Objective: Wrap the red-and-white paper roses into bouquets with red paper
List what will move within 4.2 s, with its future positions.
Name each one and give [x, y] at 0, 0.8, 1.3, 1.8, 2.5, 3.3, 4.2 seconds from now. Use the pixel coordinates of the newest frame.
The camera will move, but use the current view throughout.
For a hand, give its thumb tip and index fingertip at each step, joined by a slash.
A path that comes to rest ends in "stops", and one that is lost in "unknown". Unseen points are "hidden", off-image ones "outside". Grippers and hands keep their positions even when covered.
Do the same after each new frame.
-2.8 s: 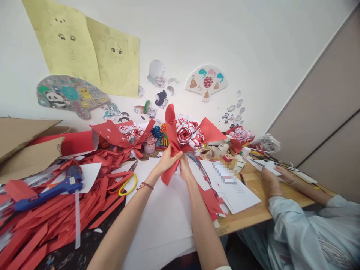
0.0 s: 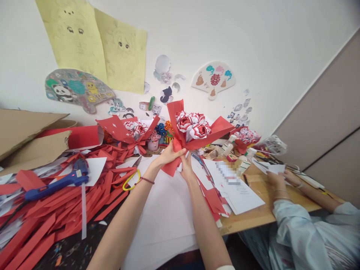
red-wrapped paper rose bouquet: [188, 134] [182, 136] [179, 134] [182, 133] [175, 138] [174, 140] [177, 142]
left hand: [186, 149]/[181, 138] [185, 153]/[182, 148] [175, 146]/[171, 142] [169, 141]/[170, 140] [157, 139]/[156, 131] [158, 139]/[159, 130] [157, 137]/[156, 127]
right hand: [181, 151]/[187, 144] [169, 163]/[174, 148] [176, 155]/[184, 148] [162, 146]/[164, 142] [168, 138]/[171, 144] [164, 142]/[165, 140] unknown

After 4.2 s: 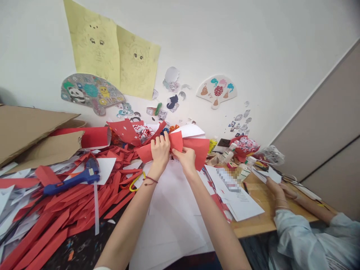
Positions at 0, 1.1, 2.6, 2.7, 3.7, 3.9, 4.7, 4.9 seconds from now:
red-wrapped paper rose bouquet: [184, 146] [188, 142] [184, 128] [184, 129] [193, 130] [193, 130] [184, 133] [187, 132]
left hand: [166, 141]/[166, 132] [167, 144]/[164, 133] [184, 149]/[175, 135] [184, 149]/[175, 135] [181, 141]/[175, 129] [179, 139]/[172, 128] [174, 136]/[175, 139] [174, 140]/[174, 143]

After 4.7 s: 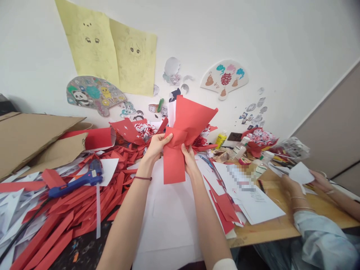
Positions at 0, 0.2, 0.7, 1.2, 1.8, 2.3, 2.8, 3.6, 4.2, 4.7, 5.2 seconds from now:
red-wrapped paper rose bouquet: [185, 129] [189, 128] [193, 127] [194, 128] [196, 128] [196, 129] [195, 130] [188, 128] [198, 128] [189, 128] [187, 131]
left hand: [173, 134]/[176, 137] [175, 138]/[175, 141] [175, 138]/[173, 146] [176, 139]/[175, 144] [175, 139]/[173, 144] [176, 143]/[174, 146] [177, 144]/[178, 145] [170, 135]/[170, 142] [187, 144]/[186, 136] [183, 141]/[186, 139] [179, 141]/[185, 142]
right hand: [184, 143]/[185, 137] [185, 142]/[187, 138] [188, 142]/[191, 137] [183, 145]/[185, 138] [189, 144]/[186, 140] [188, 144]/[192, 141] [188, 144]/[190, 141] [183, 145]/[184, 140] [191, 143]/[194, 142] [185, 145]/[193, 141] [181, 146]/[191, 139]

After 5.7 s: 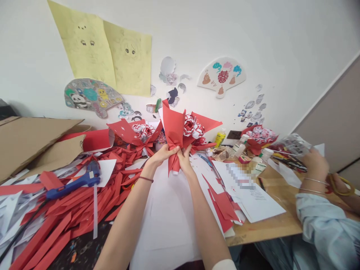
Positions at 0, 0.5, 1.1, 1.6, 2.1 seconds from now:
red-wrapped paper rose bouquet: [181, 130] [183, 129] [168, 129] stops
left hand: [180, 149]/[181, 149] [185, 150]/[184, 143] [175, 144]/[175, 140] [175, 148]/[174, 144] [175, 147]/[172, 141]
right hand: [179, 146]/[188, 139] [177, 149]/[179, 140] [170, 154]/[179, 139] [168, 155]/[173, 143] [165, 155]/[174, 142]

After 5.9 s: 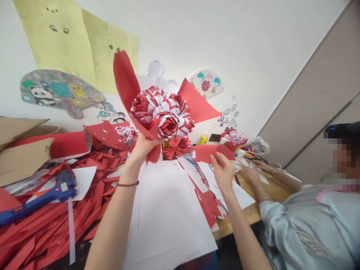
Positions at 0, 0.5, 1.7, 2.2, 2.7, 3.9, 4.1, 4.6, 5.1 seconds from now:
red-wrapped paper rose bouquet: hidden [148, 119] [145, 126] [151, 127] [146, 124] [162, 140] [162, 138] [143, 129] [133, 127]
red wrapping paper strip: [213, 153] [164, 143] hidden hidden hidden hidden hidden hidden hidden
right hand: [213, 156]/[211, 153] [169, 149]/[165, 144] [151, 149]/[147, 139] [159, 138]/[158, 129] [159, 138]/[155, 134] [160, 157]/[159, 152] unknown

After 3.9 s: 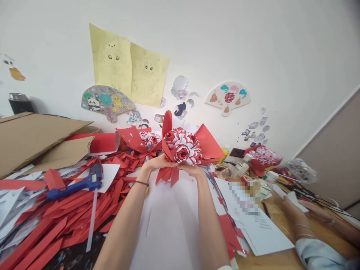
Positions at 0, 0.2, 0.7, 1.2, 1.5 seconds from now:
red-wrapped paper rose bouquet: [180, 148] [180, 146] [164, 136] [155, 133] [157, 132]
left hand: [176, 169]/[180, 156] [179, 165]/[180, 156] [172, 148]/[172, 145] [169, 144]/[169, 141] [169, 145]/[169, 142]

